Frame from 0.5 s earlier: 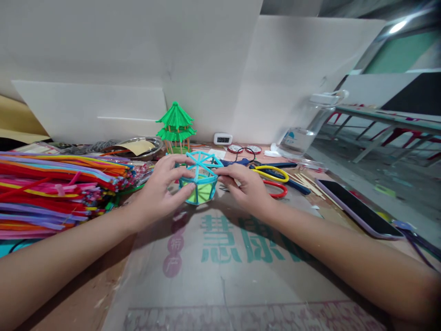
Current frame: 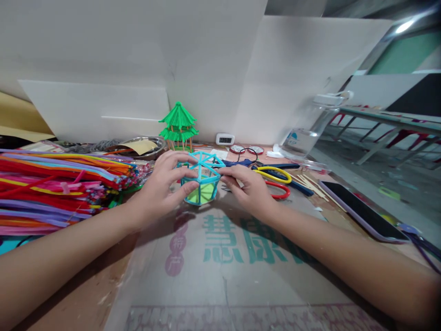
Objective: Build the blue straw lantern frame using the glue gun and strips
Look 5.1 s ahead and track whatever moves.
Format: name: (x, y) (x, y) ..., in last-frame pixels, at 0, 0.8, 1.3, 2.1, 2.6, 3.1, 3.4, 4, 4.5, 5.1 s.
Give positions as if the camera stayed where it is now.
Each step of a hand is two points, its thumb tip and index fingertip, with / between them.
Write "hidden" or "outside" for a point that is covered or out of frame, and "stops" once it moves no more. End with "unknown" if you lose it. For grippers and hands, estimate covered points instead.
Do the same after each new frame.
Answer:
left hand: (195, 183)/(198, 180) (181, 166)/(191, 168) (186, 168)/(192, 170) (176, 170)/(182, 175) (177, 167)/(186, 163) (194, 177)/(194, 173) (195, 180)/(197, 179) (192, 176)/(193, 177) (192, 176)/(194, 177) (191, 172)/(194, 161)
right hand: (223, 177)/(213, 174) (222, 177)/(213, 174) (221, 178)/(213, 172) (221, 177)/(213, 169) (222, 180)/(226, 164) (221, 180)/(216, 166) (221, 180)/(214, 175) (222, 178)/(223, 176) (224, 175)/(224, 177) (247, 149)/(248, 158)

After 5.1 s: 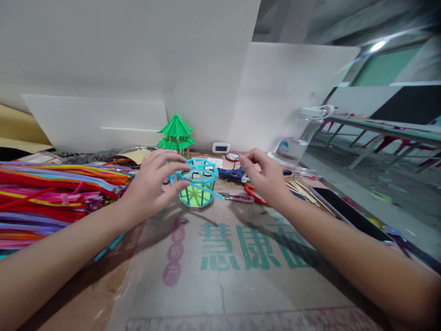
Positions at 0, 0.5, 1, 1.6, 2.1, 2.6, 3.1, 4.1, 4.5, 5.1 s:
dark blue glue gun: (232, 174) (232, 174) (243, 156) (249, 187) (243, 197) (241, 195) stops
left hand: (188, 181)/(191, 170) (189, 189)/(191, 165) (190, 187)/(186, 182) stops
right hand: (240, 158)/(242, 167) (245, 175)/(228, 166) (241, 163)/(241, 161) (236, 195)/(241, 194) (232, 203)/(241, 204) (232, 201)/(242, 204) (230, 201)/(244, 204) stops

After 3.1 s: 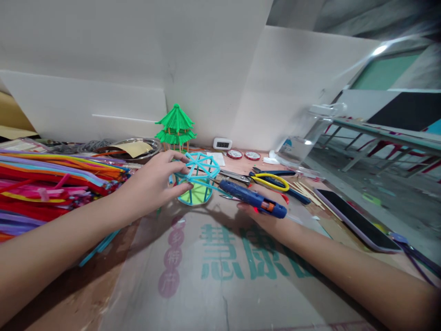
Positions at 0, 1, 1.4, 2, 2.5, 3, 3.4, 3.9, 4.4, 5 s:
dark blue glue gun: (251, 198) (251, 197) (252, 197) (251, 196) (248, 189) (241, 150) (226, 152) stops
right hand: (234, 202)/(249, 206) (236, 200)/(250, 207) (235, 200)/(252, 206) (235, 199)/(252, 206) (237, 196)/(248, 195) (235, 159)/(238, 160) (223, 158)/(228, 162) (244, 150)/(245, 155) (220, 185)/(216, 187) (220, 180)/(217, 181)

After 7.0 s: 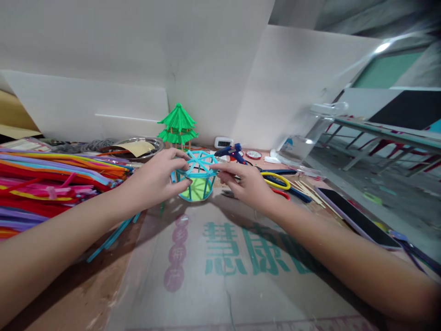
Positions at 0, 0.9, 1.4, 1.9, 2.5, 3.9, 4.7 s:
left hand: (192, 180)/(189, 177) (199, 176)/(199, 175) (203, 173)/(205, 166) (200, 175)/(203, 170) (200, 175)/(203, 171) (197, 170)/(192, 170) (197, 171)/(191, 171)
right hand: (221, 173)/(209, 169) (211, 173)/(206, 171) (210, 173)/(206, 172) (210, 174)/(204, 172) (210, 174)/(204, 172) (218, 169)/(212, 167) (216, 170)/(212, 168)

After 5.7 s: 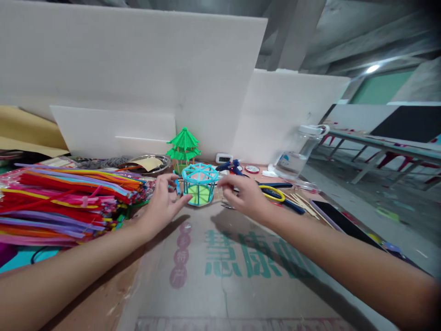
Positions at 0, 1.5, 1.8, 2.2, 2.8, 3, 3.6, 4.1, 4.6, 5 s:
blue lantern frame with green base: (200, 185) (206, 198) stops
light blue strip: (205, 182) (216, 201) (216, 202) (217, 203) stops
left hand: (189, 192)/(178, 177) (195, 207)/(192, 213) (193, 207)/(191, 213) (194, 210)/(191, 216) (194, 210)/(192, 216) (195, 211)/(191, 217) (194, 211)/(190, 217) (195, 211)/(192, 216) (195, 211)/(190, 217) (195, 210)/(193, 214)
right hand: (224, 189)/(216, 190) (221, 205)/(218, 193) (223, 205)/(219, 193) (224, 206)/(218, 200) (224, 206)/(220, 201) (224, 206)/(220, 202) (225, 209)/(220, 202) (224, 206)/(222, 204) (226, 212)/(220, 203) (256, 172)/(255, 170)

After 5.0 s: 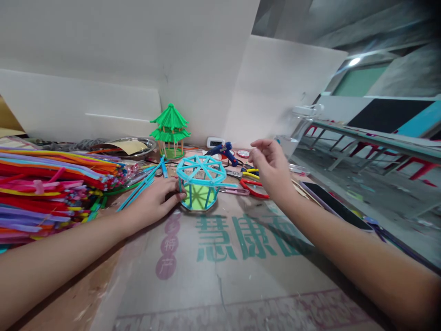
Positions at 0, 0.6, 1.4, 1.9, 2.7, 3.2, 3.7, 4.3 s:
blue lantern frame with green base: (201, 184) (201, 185) (201, 184) (202, 185) (196, 179) (197, 182) (195, 180) (192, 178)
light blue strip: (212, 184) (213, 185) (214, 185) (216, 187) (207, 178) (206, 183) (202, 180) (200, 176)
left hand: (185, 194)/(183, 199) (185, 193)/(183, 199) (186, 196)/(184, 201) (187, 197)/(182, 204) (183, 189)/(174, 196) (182, 189)/(179, 195) (179, 186)/(177, 192) (179, 184)/(175, 190)
right hand: (253, 149)/(252, 147) (224, 213)/(209, 216) (211, 192)/(216, 198) (215, 192)/(217, 194) (239, 158)/(243, 161) (232, 169)/(224, 177) (237, 160)/(237, 178) (220, 215)/(237, 235)

